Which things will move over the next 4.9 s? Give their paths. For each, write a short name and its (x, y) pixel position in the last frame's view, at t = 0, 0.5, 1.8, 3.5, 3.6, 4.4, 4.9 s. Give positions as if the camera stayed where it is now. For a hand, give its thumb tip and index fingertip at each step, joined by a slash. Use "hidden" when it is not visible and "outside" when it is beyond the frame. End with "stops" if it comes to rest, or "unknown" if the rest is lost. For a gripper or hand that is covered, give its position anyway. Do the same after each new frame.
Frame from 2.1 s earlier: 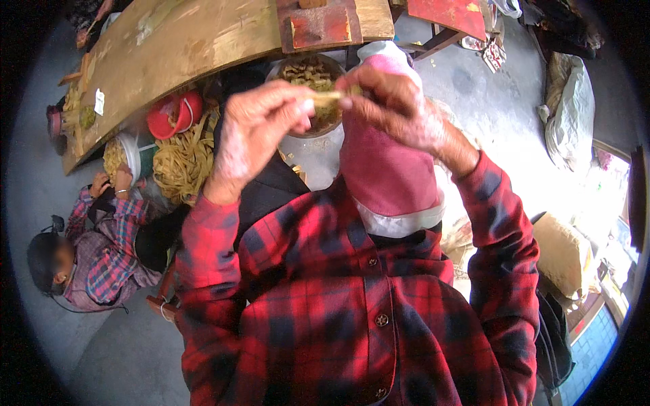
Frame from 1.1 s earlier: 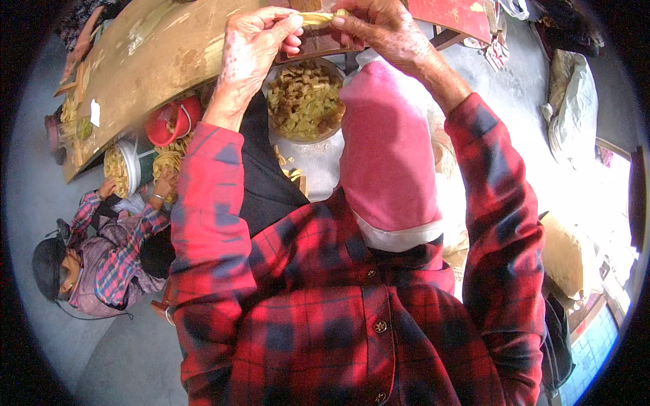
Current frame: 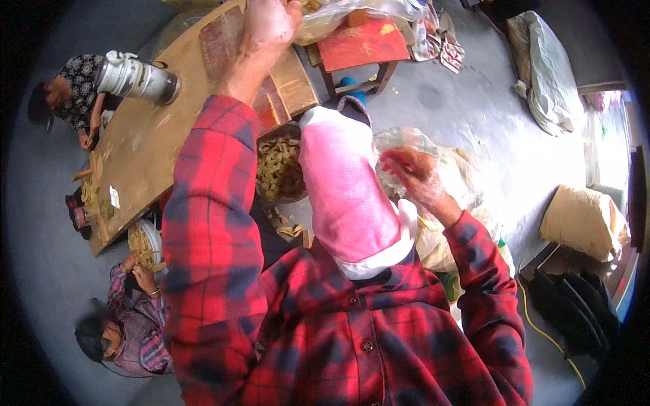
long yellow tofu skin strip: hidden (421, 222) (391, 185) (325, 185) (456, 191) (330, 298) (319, 305)
left hand: outside (291, 14)/(285, 3) (360, 136)/(374, 139) unknown
right hand: (393, 166)/(386, 160) (398, 219)/(396, 212) (428, 197)/(410, 171) (534, 210)/(517, 192) (588, 228)/(572, 195) unknown

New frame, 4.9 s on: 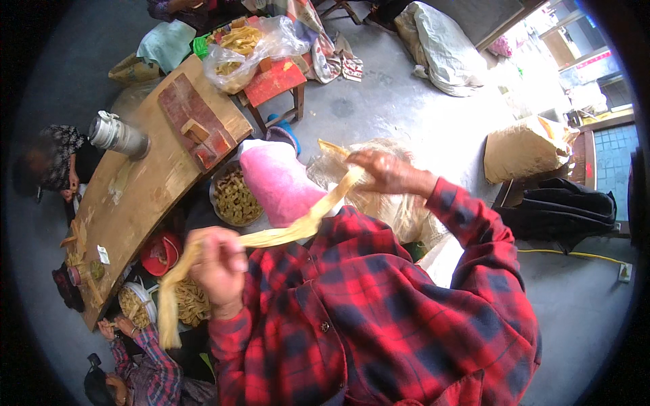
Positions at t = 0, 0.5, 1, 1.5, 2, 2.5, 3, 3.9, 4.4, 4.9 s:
long yellow tofu skin strip: (279, 234) (252, 241) (315, 185) (288, 196) (279, 190) (259, 220) (254, 228) (257, 236) (253, 236) (258, 243)
left hand: (201, 238)/(217, 240) (207, 241)/(210, 236) (268, 239)/(263, 225) (184, 243)/(191, 244) (205, 239)/(210, 224) (268, 239)/(259, 222) (267, 250)/(254, 241) (249, 245)/(249, 231) (244, 242)/(249, 227) (253, 246)/(253, 231)
right hand: (356, 188)/(343, 162) (278, 247)/(286, 238) (289, 240)/(293, 232) (229, 253)/(239, 242) (234, 231)/(239, 232) (264, 232)/(275, 239) (260, 232)/(267, 241) (262, 246)/(256, 242) (259, 243)/(255, 239) (267, 244)/(261, 235)

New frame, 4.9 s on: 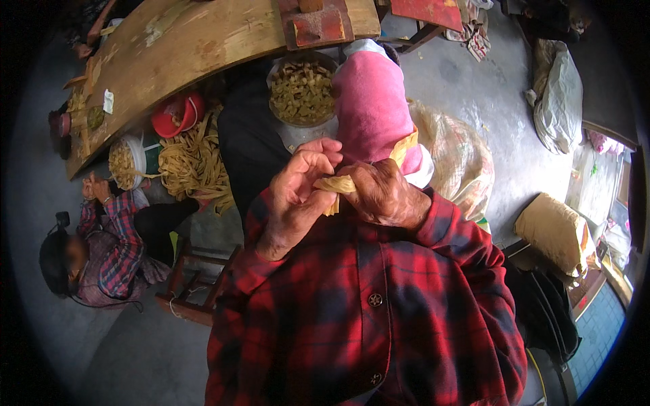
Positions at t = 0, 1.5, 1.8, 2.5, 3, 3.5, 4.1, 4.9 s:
long yellow tofu skin strip: (336, 186) (345, 198) (360, 202) (303, 59) (319, 11) (354, 49) (353, 183) (336, 203)
left hand: (332, 191)/(340, 168) (345, 215)/(349, 178) (356, 207)/(354, 200) (281, 63)/(280, 74) (300, 13)/(298, 23) (288, 61)/(284, 55) (341, 192)/(346, 175) (325, 213)/(316, 207)
right hand: (343, 189)/(344, 177) (371, 202)/(369, 196) (383, 203)/(382, 198) (339, 62)/(338, 58) (344, 12)/(345, 20) (375, 59)/(371, 54) (372, 193)/(366, 181) (348, 208)/(360, 200)

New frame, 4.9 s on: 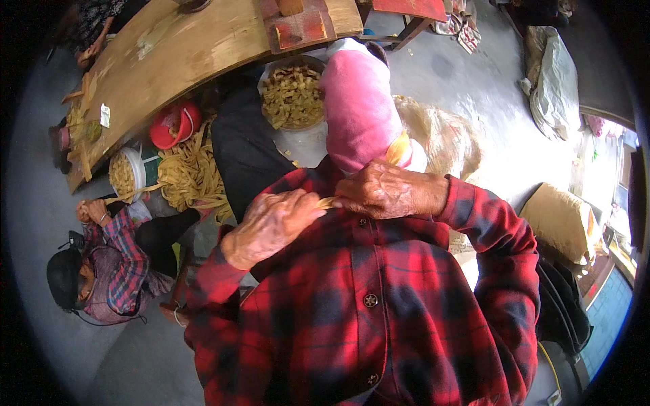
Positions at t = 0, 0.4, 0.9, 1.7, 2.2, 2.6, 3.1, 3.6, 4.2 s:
long yellow tofu skin strip: (327, 203) (242, 185) (310, 144) (322, 153) (321, 159) (320, 171) (324, 172) (340, 190) (338, 190)
left hand: (317, 214)/(307, 209) (178, 186)/(195, 206) (308, 176)/(312, 158) (299, 159)/(294, 138) (322, 172)/(326, 148) (305, 180)/(326, 156) (323, 174)/(323, 165) (328, 198)/(331, 213) (322, 213)/(317, 192)
right hand: (340, 207)/(352, 199) (288, 202)/(308, 188) (323, 172)/(310, 162) (330, 164)/(330, 170) (329, 178)/(331, 172) (329, 189)/(335, 181) (348, 179)/(347, 165) (364, 201)/(367, 176) (375, 190)/(375, 184)

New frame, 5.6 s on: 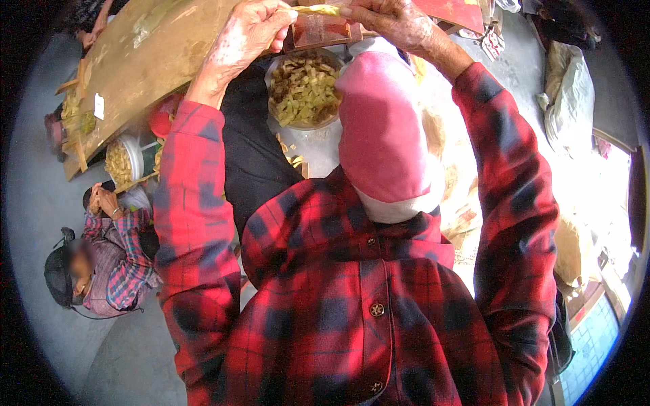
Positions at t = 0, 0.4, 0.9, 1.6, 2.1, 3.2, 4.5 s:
long yellow tofu skin strip: (319, 10) (358, 33) (362, 181) (311, 228) (293, 250) (365, 184) (348, 213)
left hand: (293, 14)/(293, 25) (286, 43)/(285, 53) (331, 199)/(331, 164) (299, 232)/(306, 200) (247, 267)/(241, 269) (338, 207)/(328, 187) (340, 223)/(360, 214)
right hand: (348, 14)/(350, 21) (370, 44)/(377, 49) (392, 195)/(386, 188) (346, 237)/(349, 228) (346, 255)/(356, 244) (369, 189)/(364, 199) (355, 233)/(360, 227)

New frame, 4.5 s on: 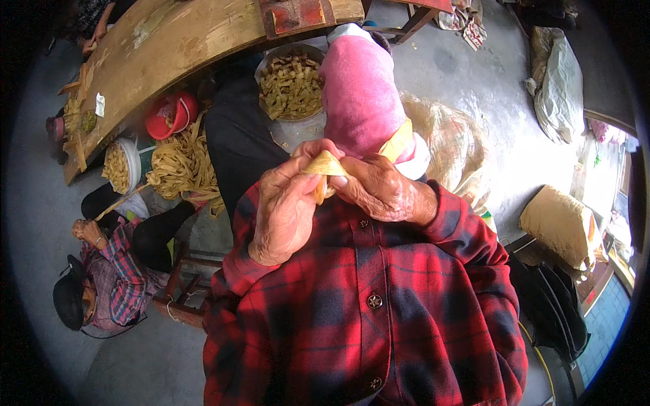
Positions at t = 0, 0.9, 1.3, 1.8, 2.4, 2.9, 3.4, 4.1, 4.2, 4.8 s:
long yellow tofu skin strip: (325, 165) (343, 181) (337, 187) (355, 160) (293, 73) (298, 1) (347, 46) (342, 196) (324, 196) (312, 210)
left hand: (316, 172)/(336, 163) (329, 182)/(340, 193) (302, 200)/(304, 218) (341, 180)/(346, 150) (258, 79)/(258, 85) (274, 5)/(274, 14) (270, 59)/(269, 49) (324, 204)/(327, 198) (300, 201)/(301, 197) (296, 221)/(284, 219)
right hand: (334, 187)/(340, 183) (366, 194)/(360, 164) (387, 180)/(383, 173) (374, 160)/(372, 157) (328, 71)/(325, 65) outside/(327, 7) (363, 53)/(364, 52) (360, 202)/(364, 194) (356, 202)/(360, 193) (339, 220)/(350, 209)

